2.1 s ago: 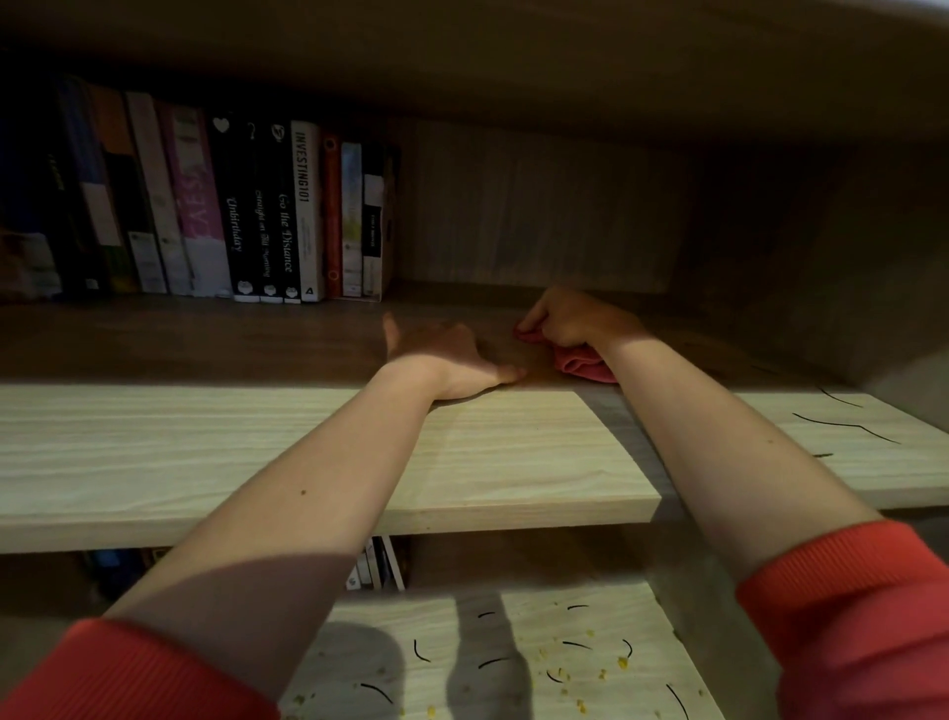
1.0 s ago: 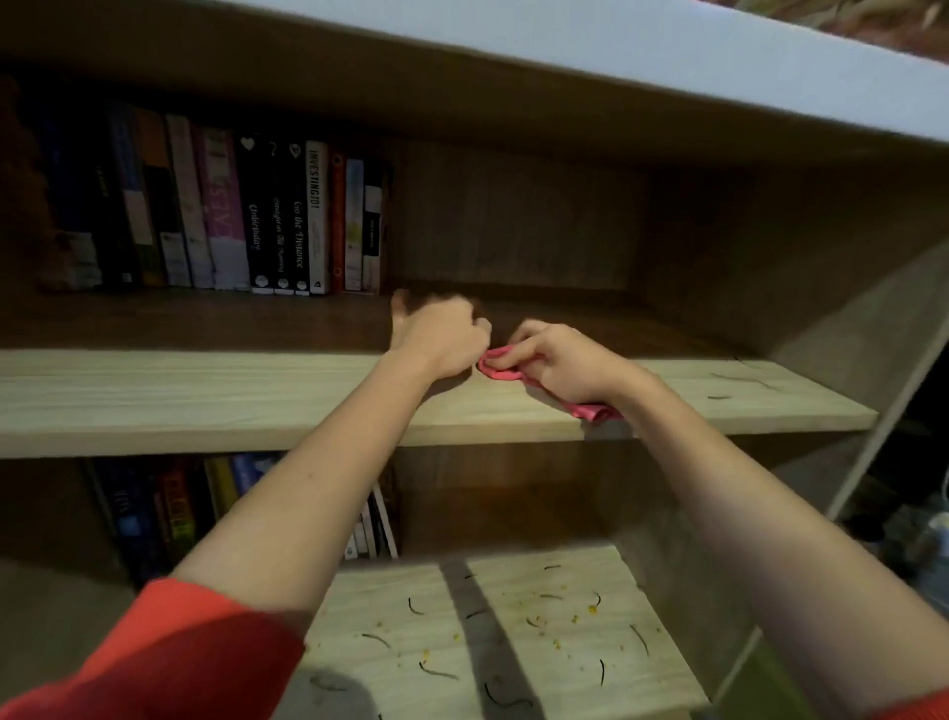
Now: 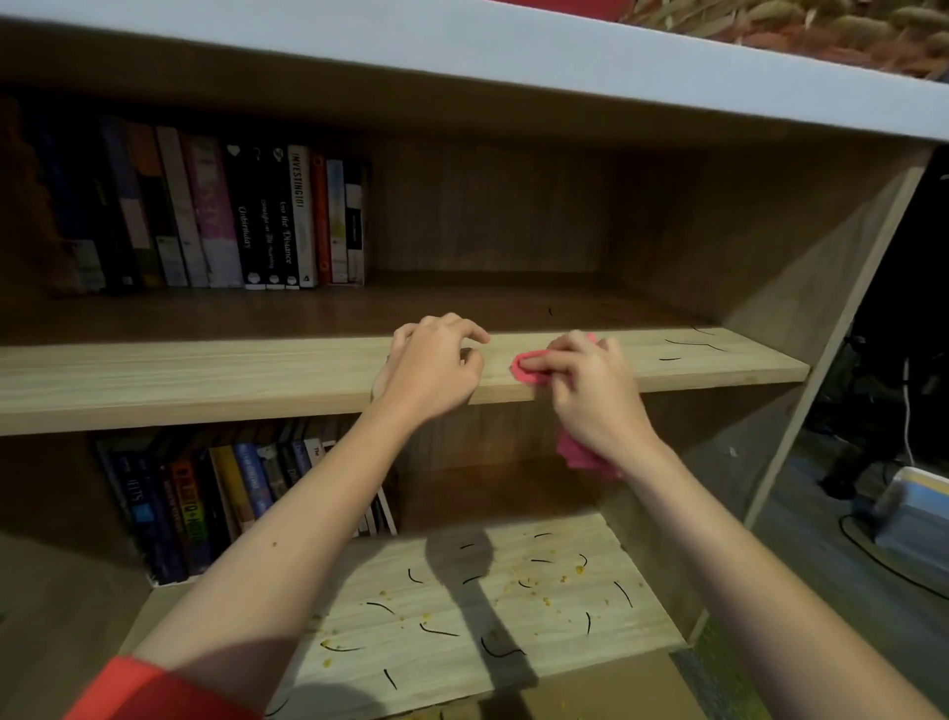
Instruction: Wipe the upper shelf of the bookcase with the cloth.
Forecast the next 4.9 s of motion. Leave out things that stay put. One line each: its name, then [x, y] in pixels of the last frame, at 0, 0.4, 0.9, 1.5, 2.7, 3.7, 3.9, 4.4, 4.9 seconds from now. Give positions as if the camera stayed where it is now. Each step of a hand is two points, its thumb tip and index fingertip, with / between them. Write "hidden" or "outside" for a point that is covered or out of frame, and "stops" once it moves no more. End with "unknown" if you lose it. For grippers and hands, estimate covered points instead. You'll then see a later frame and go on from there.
pink cloth: [578, 445] [625, 450] [711, 424] [726, 429] [619, 455] [672, 393] [651, 381] [667, 380] [646, 368]
left hand: [479, 341]/[491, 329] [559, 337]/[565, 330] [652, 373]/[631, 349] [649, 376]/[631, 350] [544, 298]/[582, 291] [576, 345]/[556, 331] [578, 343]/[557, 331] [578, 345]/[556, 334] [529, 337]/[547, 310]
right hand: [550, 364]/[519, 355] [600, 372]/[566, 359] [713, 351]/[678, 338] [717, 360]/[675, 348] [617, 381]/[582, 364] [640, 343]/[619, 341] [619, 338]/[597, 334] [626, 335]/[599, 337] [609, 329]/[585, 330]

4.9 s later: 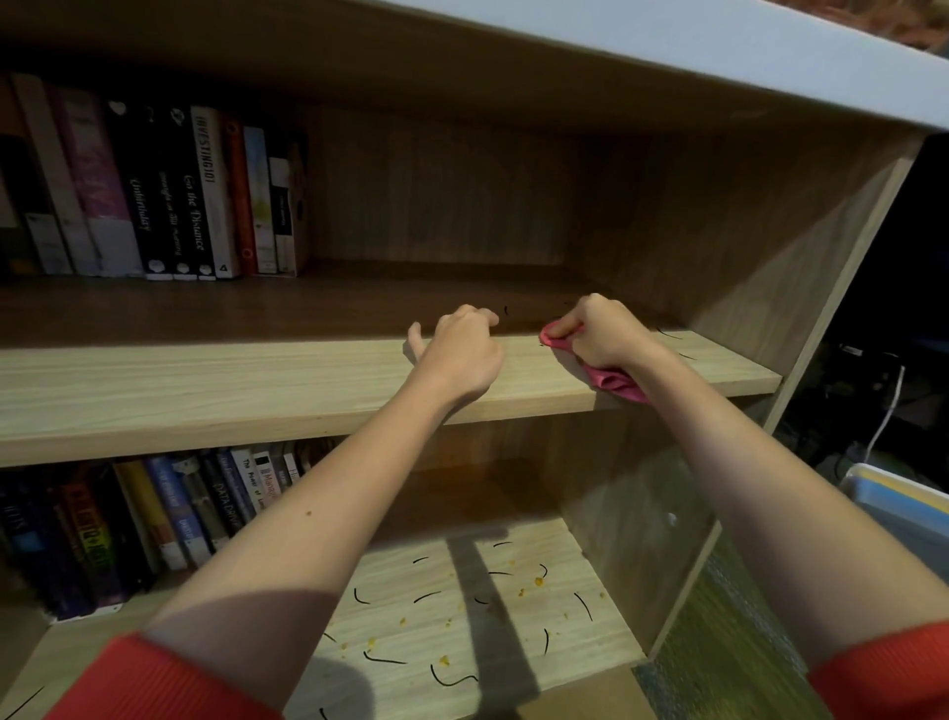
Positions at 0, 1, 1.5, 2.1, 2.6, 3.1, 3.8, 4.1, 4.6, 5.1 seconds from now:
pink cloth: [607, 379] [577, 399] [613, 500] [590, 407] [558, 348] [557, 343] [564, 324] [527, 323] [526, 382] [603, 448]
left hand: [475, 343]/[497, 311] [442, 322]/[470, 290] [413, 336]/[461, 319] [474, 315]/[481, 315] [464, 295]/[479, 296] [472, 304]/[477, 318] [442, 295]/[453, 306] [437, 289]/[442, 304] [439, 282]/[449, 291] [436, 332]/[466, 312]
right hand: [567, 333]/[540, 334] [524, 346]/[493, 347] [552, 418]/[507, 420] [545, 336]/[513, 340] [518, 311]/[509, 314] [517, 306]/[503, 311] [516, 299]/[494, 309] [482, 296]/[471, 303] [473, 346]/[445, 351] [531, 374]/[492, 376]

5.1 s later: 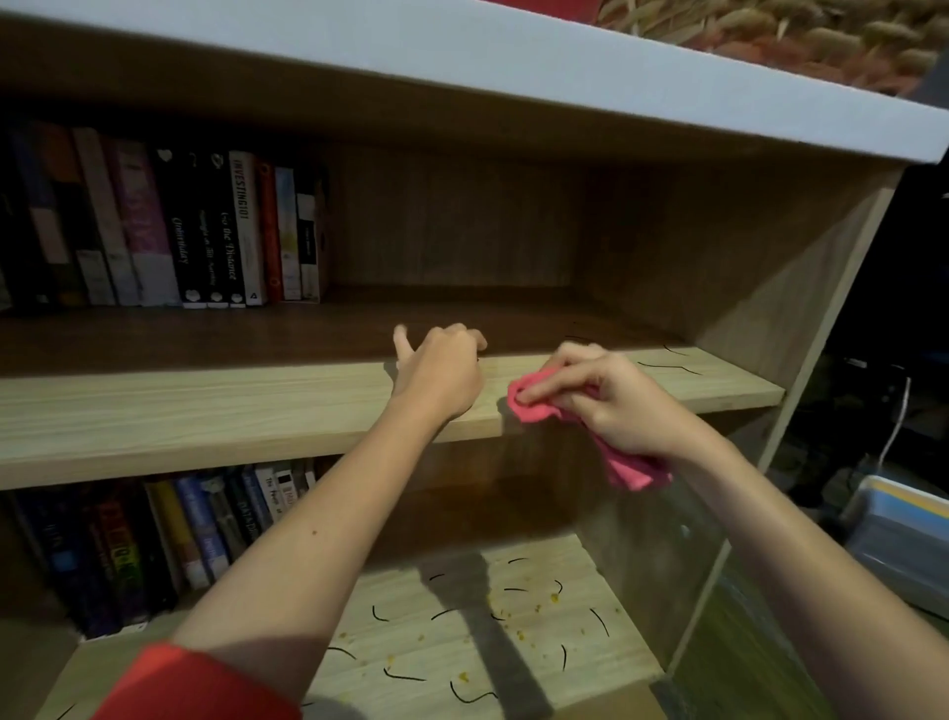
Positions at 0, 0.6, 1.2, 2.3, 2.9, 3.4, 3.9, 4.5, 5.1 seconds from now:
pink cloth: [618, 459] [664, 455] [731, 434] [739, 417] [736, 421] [722, 412] [726, 422] stops
left hand: [457, 353]/[484, 334] [589, 360]/[588, 348] [647, 358]/[626, 346] [657, 371]/[625, 350] stops
right hand: [548, 391]/[513, 393] [633, 374]/[602, 369] [707, 370]/[684, 363] [707, 360]/[672, 359] [706, 359]/[669, 360] [698, 357]/[661, 357] [700, 360]/[667, 359] [704, 362]/[671, 363] [705, 359]/[675, 357]

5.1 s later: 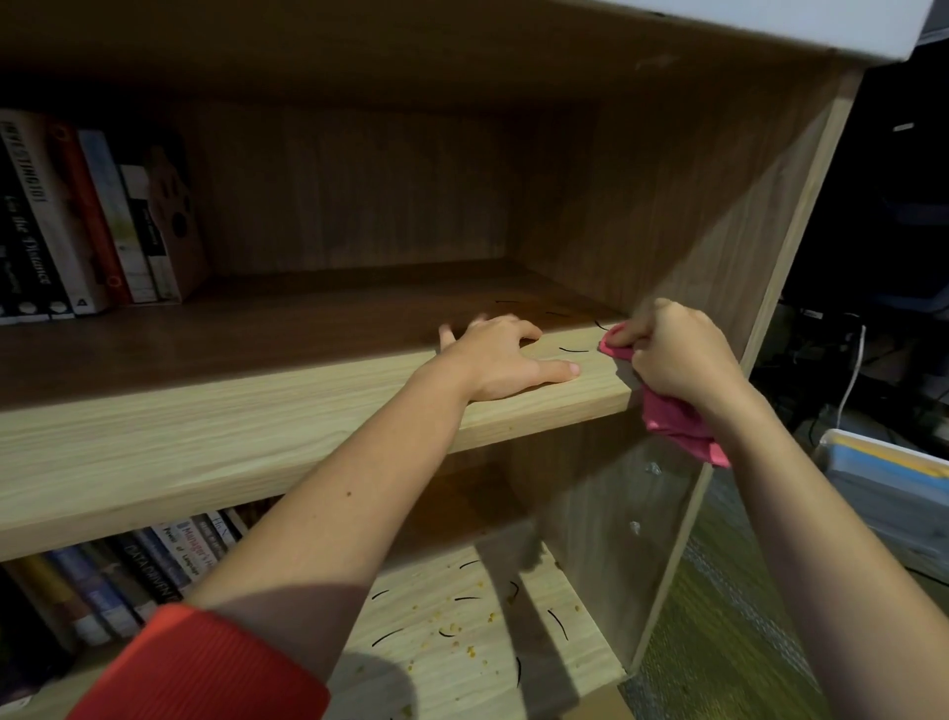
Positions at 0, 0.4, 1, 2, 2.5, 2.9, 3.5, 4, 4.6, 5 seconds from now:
pink cloth: [667, 414] [657, 412] [650, 403] [638, 381] [644, 392] [618, 388] [615, 428] [532, 446] [627, 417] [678, 401]
left hand: [577, 359]/[545, 331] [578, 360]/[544, 333] [577, 360]/[544, 329] [578, 361]/[541, 326] [567, 358]/[534, 324] [440, 314]/[454, 313] [427, 334]/[444, 328] [414, 343]/[419, 322] [503, 328]/[514, 317] [559, 328]/[564, 325]
right hand: [637, 339]/[603, 338] [615, 337]/[577, 339] [600, 337]/[570, 338] [583, 325]/[548, 332] [577, 336]/[544, 341] [575, 342]/[540, 345] [573, 329]/[540, 317] [465, 374]/[441, 348] [594, 344]/[557, 339] [640, 339]/[607, 334]

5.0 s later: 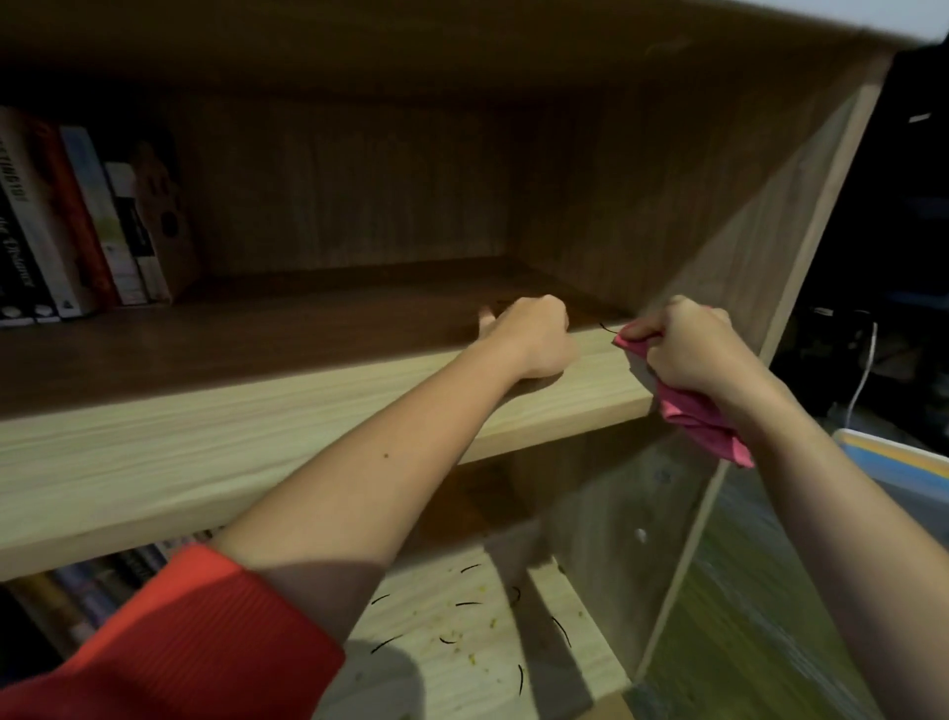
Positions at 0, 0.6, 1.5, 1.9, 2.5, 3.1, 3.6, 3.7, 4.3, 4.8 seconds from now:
pink cloth: [688, 408] [701, 404] [660, 355] [656, 355] [625, 359] [616, 339] [616, 350] [625, 343] [588, 345] [565, 314]
left hand: [563, 332]/[568, 328] [569, 323]/[572, 318] [571, 320]/[574, 319] [561, 304]/[569, 299] [490, 311]/[473, 300] [470, 310]/[467, 312] [460, 313]/[467, 326] [459, 314]/[467, 327] [462, 308]/[465, 321] [443, 308]/[450, 311]
right hand: [647, 343]/[613, 337] [651, 335]/[626, 331] [617, 317]/[592, 319] [611, 318]/[597, 318] [580, 317]/[566, 315] [571, 306]/[544, 306] [571, 309]/[548, 313] [580, 306]/[547, 309] [545, 309]/[520, 311] [529, 288]/[514, 296]

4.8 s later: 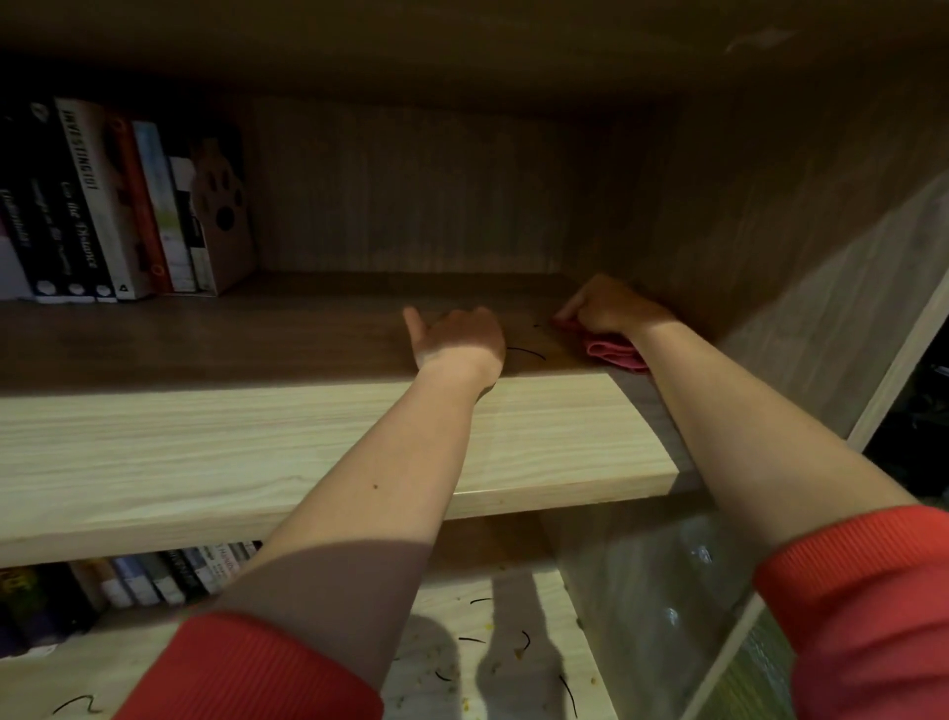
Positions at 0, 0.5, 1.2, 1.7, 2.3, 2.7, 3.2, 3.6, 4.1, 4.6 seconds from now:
pink cloth: [609, 349] [592, 349] [599, 378] [642, 411] [578, 371] [565, 377] [536, 550] [503, 562] [582, 483] [571, 409]
left hand: [468, 329]/[478, 332] [473, 328]/[479, 329] [464, 336]/[462, 337] [496, 357]/[472, 370] [501, 357]/[464, 349] [431, 333]/[419, 332] [320, 346]/[363, 328] [311, 361]/[370, 338] [365, 361]/[404, 353] [295, 357]/[328, 339]
right hand: [571, 315]/[554, 322] [548, 313]/[519, 323] [554, 332]/[525, 336] [587, 351]/[543, 357] [532, 326]/[498, 329] [513, 338]/[493, 335] [419, 433]/[361, 433] [403, 430]/[357, 426] [531, 402]/[497, 363] [538, 357]/[550, 361]

